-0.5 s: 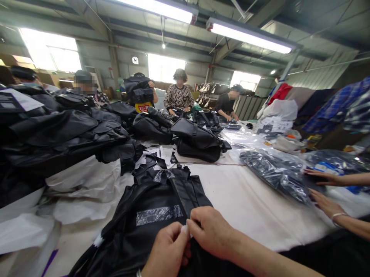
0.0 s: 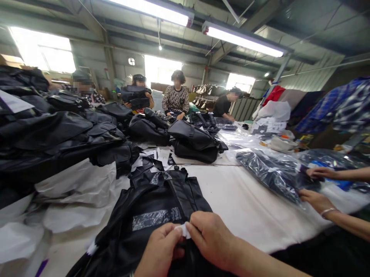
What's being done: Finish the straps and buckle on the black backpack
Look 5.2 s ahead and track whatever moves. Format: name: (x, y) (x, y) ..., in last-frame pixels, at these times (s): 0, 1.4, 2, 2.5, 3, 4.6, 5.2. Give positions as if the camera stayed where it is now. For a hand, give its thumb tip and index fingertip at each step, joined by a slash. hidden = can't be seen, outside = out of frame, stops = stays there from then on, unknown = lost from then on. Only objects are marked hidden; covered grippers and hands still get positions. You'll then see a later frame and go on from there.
black backpack: (151, 227) (161, 222) (172, 213) (171, 215) (181, 218) (158, 229) (160, 226)
left hand: (183, 228)/(183, 236) (179, 221)/(178, 224) (206, 228)/(219, 213) (204, 214)/(212, 208) (156, 215)/(160, 198) (195, 215)/(200, 208) (189, 215)/(198, 209)
right hand: (189, 225)/(196, 234) (204, 227)/(209, 236) (220, 232)/(216, 236) (220, 233)/(215, 239) (228, 229)/(229, 240) unknown

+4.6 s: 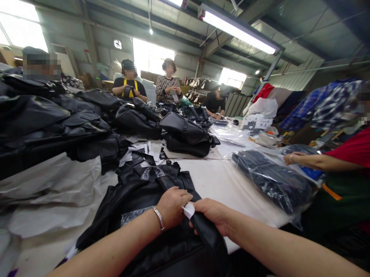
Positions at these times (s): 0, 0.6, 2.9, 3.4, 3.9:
black backpack: (149, 227) (151, 225) (137, 262) (141, 256) (144, 246)
left hand: (188, 210)/(193, 204) (181, 211)/(191, 204) outside (79, 250)/(90, 256) (91, 242)/(95, 244)

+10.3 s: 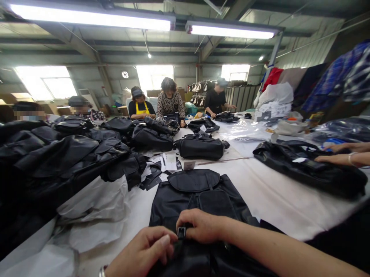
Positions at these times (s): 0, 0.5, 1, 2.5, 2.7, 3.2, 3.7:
black backpack: (199, 223) (198, 219) (196, 215) (203, 229) (203, 227) stops

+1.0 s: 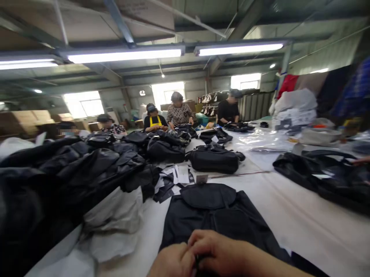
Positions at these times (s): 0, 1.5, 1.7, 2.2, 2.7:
black backpack: (211, 235) (220, 252) (220, 251) (221, 248) (222, 248)
left hand: (187, 263)/(189, 265) (195, 267)/outside (196, 264)/outside (197, 273)/outside (203, 262)/(200, 275)
right hand: (204, 272)/(187, 267) (207, 267)/(195, 258) (207, 269)/(196, 265) (202, 242)/(199, 237) (203, 223)/(198, 224)

